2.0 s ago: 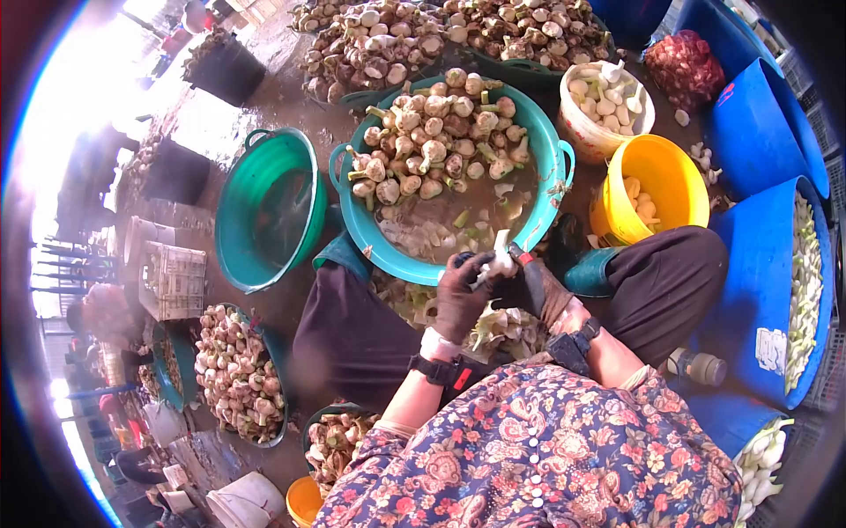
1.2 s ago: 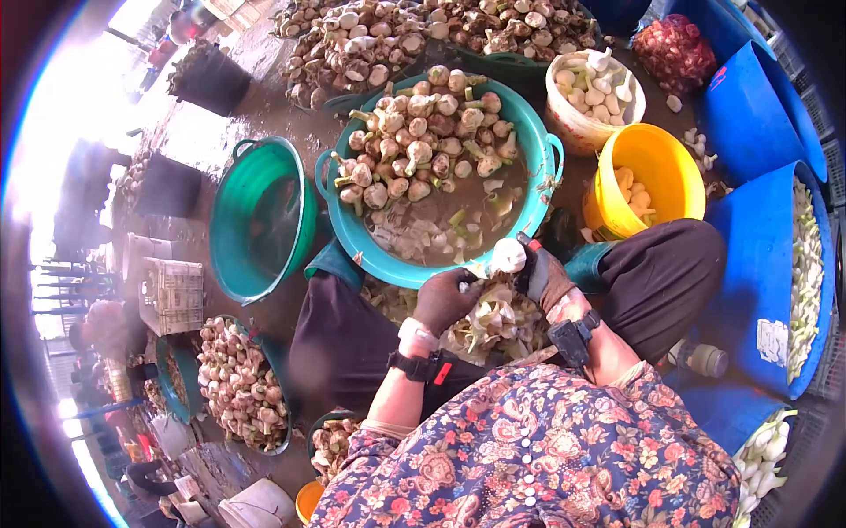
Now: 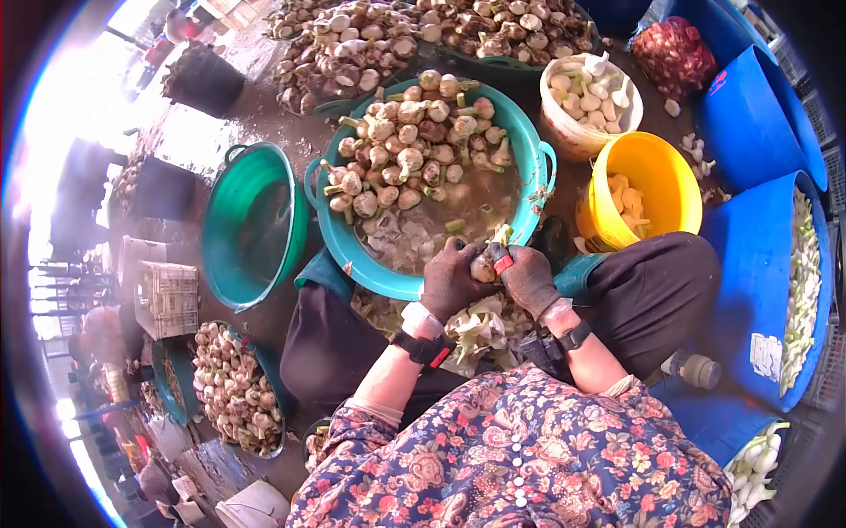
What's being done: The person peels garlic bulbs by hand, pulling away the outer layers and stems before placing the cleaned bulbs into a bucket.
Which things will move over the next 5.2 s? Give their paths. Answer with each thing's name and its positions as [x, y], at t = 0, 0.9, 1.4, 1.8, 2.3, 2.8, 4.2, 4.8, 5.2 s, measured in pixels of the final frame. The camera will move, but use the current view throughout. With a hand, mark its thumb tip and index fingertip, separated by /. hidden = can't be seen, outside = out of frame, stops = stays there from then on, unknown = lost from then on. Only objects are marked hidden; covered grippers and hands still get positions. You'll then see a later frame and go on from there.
small knife with red handle: [501, 261] [495, 292] [540, 246] [512, 263] [503, 267] [506, 263] [520, 247] [506, 257] [524, 244]
garlic bulb: [484, 265] [463, 285] [513, 256] [489, 285] [489, 290] [488, 286] [500, 270] [494, 285] [512, 263]
left hand: [497, 286]/[483, 244] [452, 300]/[448, 282] [417, 328]/[423, 313] [469, 273]/[471, 273] [475, 301]/[473, 283] [471, 303]/[468, 292] [489, 348]/[491, 341] [489, 308]/[488, 307] [453, 330]/[451, 315]
right hand: [493, 249]/[503, 262] [477, 297]/[469, 263] [531, 235]/[528, 248] [504, 252]/[498, 259] [490, 258]/[491, 262] [493, 255]/[496, 258] [508, 240]/[502, 253] [497, 249]/[500, 269] [519, 242]/[507, 257]

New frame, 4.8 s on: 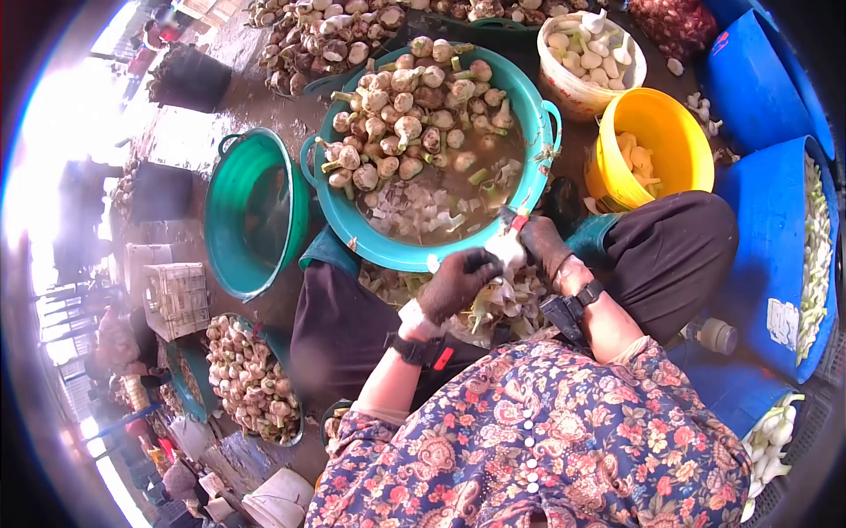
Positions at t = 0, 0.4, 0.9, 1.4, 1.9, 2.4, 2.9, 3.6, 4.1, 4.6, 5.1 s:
small knife with red handle: [516, 220] [533, 206] [626, 154] [514, 208] [517, 219] [502, 261] [546, 213] [548, 205] [549, 199] [582, 167] [521, 213]
garlic bulb: [505, 249] [522, 226] [605, 34] hidden hidden hidden hidden hidden hidden hidden hidden
garlic bulb: hidden hidden hidden [494, 213] [499, 238] [472, 233] [521, 222] [516, 221] [520, 203] [685, 115] hidden
left hand: [501, 274]/[500, 274] [465, 300]/[462, 284] [475, 153]/[467, 164] [511, 225]/[495, 194] [499, 247]/[488, 220] [466, 256]/[454, 223] [413, 283]/[411, 273] [450, 267]/[463, 270] [531, 215]/[531, 238] [508, 184]/[499, 179] [518, 232]/[503, 210]
right hand: [505, 212]/[510, 233] [528, 204]/[516, 220] [618, 139]/[570, 136] [503, 195]/[517, 212] [507, 209]/[494, 238] [484, 256]/[477, 221] [533, 202]/[524, 210] [519, 216]/[504, 217] [541, 188]/[535, 202] [585, 142]/[551, 164] [511, 203]/[527, 216]

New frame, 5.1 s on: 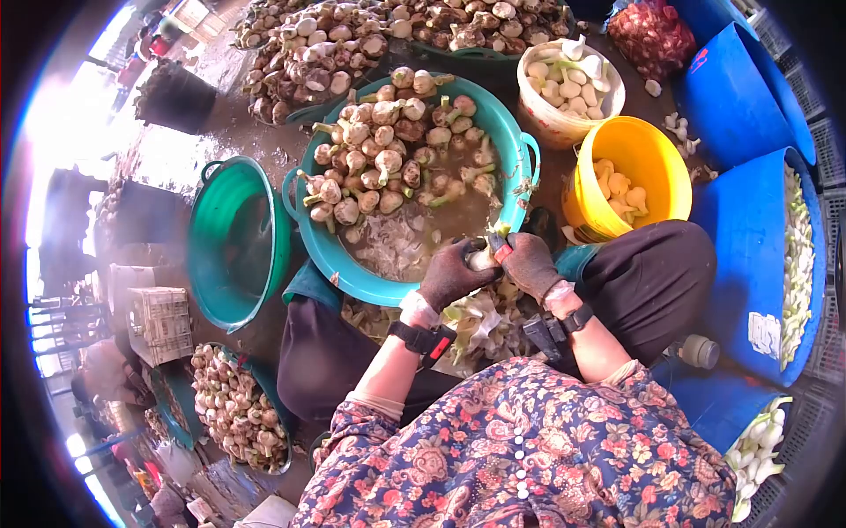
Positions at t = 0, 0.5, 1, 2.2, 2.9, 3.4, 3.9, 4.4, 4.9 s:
small knife with red handle: [501, 249] [508, 257] [506, 283] [493, 261] [495, 263] [483, 266] [491, 271] [529, 237] [546, 224]
garlic bulb: [481, 256] [487, 270] [471, 271] [463, 271] [463, 271] [458, 283] [460, 277] [496, 252] [511, 243]
left hand: [498, 270]/[482, 247] [484, 275]/[479, 254] [457, 284]/[453, 263] [474, 273]/[464, 252] [471, 265]/[467, 251] [459, 291]/[461, 272] [461, 274]/[459, 260] [467, 355]/[465, 331] [478, 348]/[474, 338]
right hand: [491, 241]/[506, 252] [477, 298]/[477, 262] [483, 285]/[472, 253] [482, 248]/[486, 266] [484, 251]/[489, 269] [479, 263]/[480, 260] [476, 265]/[468, 252] [521, 228]/[516, 222] [541, 213]/[532, 219]

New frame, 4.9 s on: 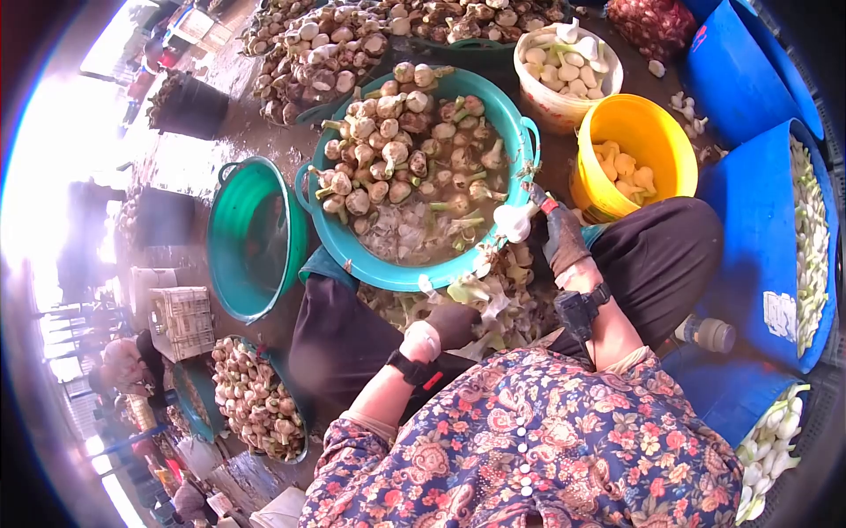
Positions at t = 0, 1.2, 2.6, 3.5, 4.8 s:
small knife with red handle: [545, 202] [499, 246] [489, 250] [560, 187] [496, 241]
garlic bulb: hidden [471, 251] [464, 263] [645, 133] hidden
left hand: [483, 328]/[480, 319] [489, 267]/[473, 244] [448, 263]/[451, 260] [478, 204]/[464, 178] [490, 270]/[456, 231]
right hand: [539, 191]/[531, 198] [486, 237]/[491, 253] [476, 241]/[471, 236] [564, 174]/[519, 186] [489, 225]/[476, 257]

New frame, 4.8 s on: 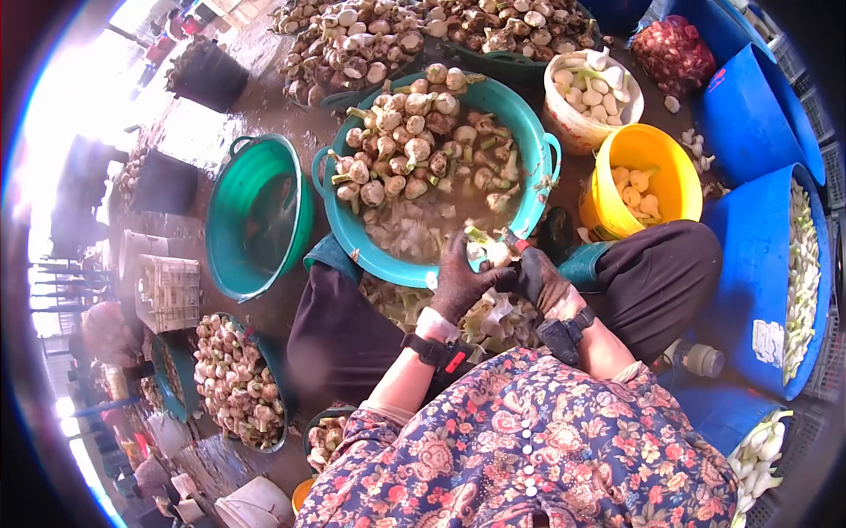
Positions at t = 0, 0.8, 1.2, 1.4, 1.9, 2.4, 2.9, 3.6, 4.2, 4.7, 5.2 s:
small knife with red handle: [517, 244] [504, 271] [518, 242] [531, 233] [634, 170] [513, 224] [518, 232] [502, 271] [508, 250] [500, 249] [496, 250]
garlic bulb: [493, 252] [473, 260] [490, 258] [512, 245] [606, 95] hidden hidden hidden hidden hidden hidden
garlic bulb: hidden hidden hidden hidden hidden [497, 230] [484, 240] [480, 266] [478, 255] [477, 256] [483, 280]
left hand: [508, 271]/[478, 230] [465, 263]/[470, 258] [471, 280]/[472, 276] [470, 336]/[462, 322] [513, 210]/[493, 193] [517, 250]/[504, 215] [497, 255]/[483, 233] [464, 257]/[472, 261] [444, 264]/[456, 267] [493, 266]/[468, 232] [461, 262]/[494, 267]
right hand: [513, 228]/[495, 257] [489, 271]/[477, 244] [510, 232]/[503, 240] [526, 221]/[513, 230] [633, 151]/[602, 144] [507, 214]/[518, 230] [504, 231]/[493, 241] [485, 266]/[481, 269] [494, 236]/[490, 234] [489, 237]/[495, 253] [495, 246]/[489, 239]

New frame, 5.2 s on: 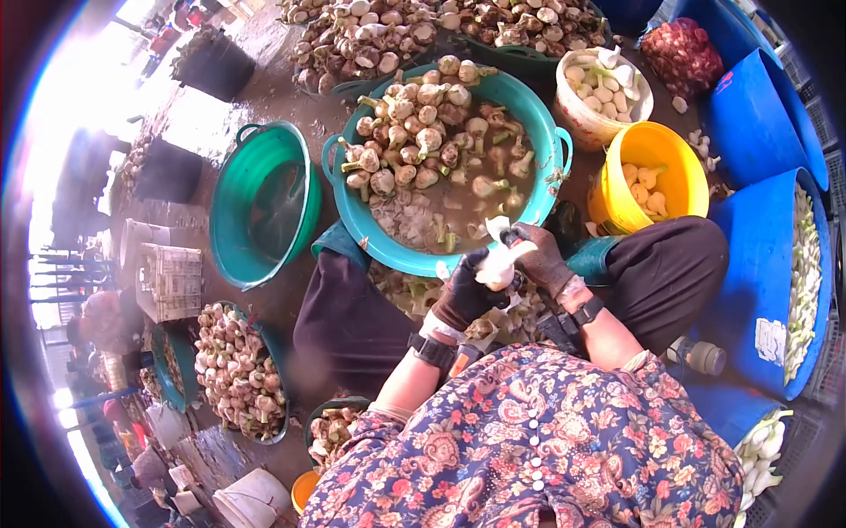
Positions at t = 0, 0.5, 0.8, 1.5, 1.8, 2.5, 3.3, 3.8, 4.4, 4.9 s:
small knife with red handle: [510, 239] [520, 242] [532, 228] [544, 218] [638, 186] [582, 212] [515, 243] [529, 246] [505, 288] [552, 222]
garlic bulb: [497, 268] [503, 251] [507, 236] [517, 229] [639, 156] hidden hidden hidden hidden hidden
garlic bulb: hidden hidden hidden hidden hidden [501, 211] [499, 253] [507, 259] [480, 257] [531, 236]
left hand: [476, 249]/[509, 255] [489, 254]/[489, 251] [496, 290]/[486, 266] [488, 261]/[476, 243] [500, 193]/[487, 162] [504, 204]/[508, 207] [519, 272]/[498, 230] [516, 280]/[477, 233] [476, 276]/[469, 256] [430, 307]/[435, 304]
right hand: [509, 236]/[503, 229] [509, 232]/[503, 226] [521, 219]/[518, 216] [536, 211]/[529, 220] [640, 171]/[600, 152] [613, 81]/[618, 65] [508, 240]/[520, 244] [510, 263]/[496, 247] [496, 283]/[482, 257] [544, 211]/[525, 220]

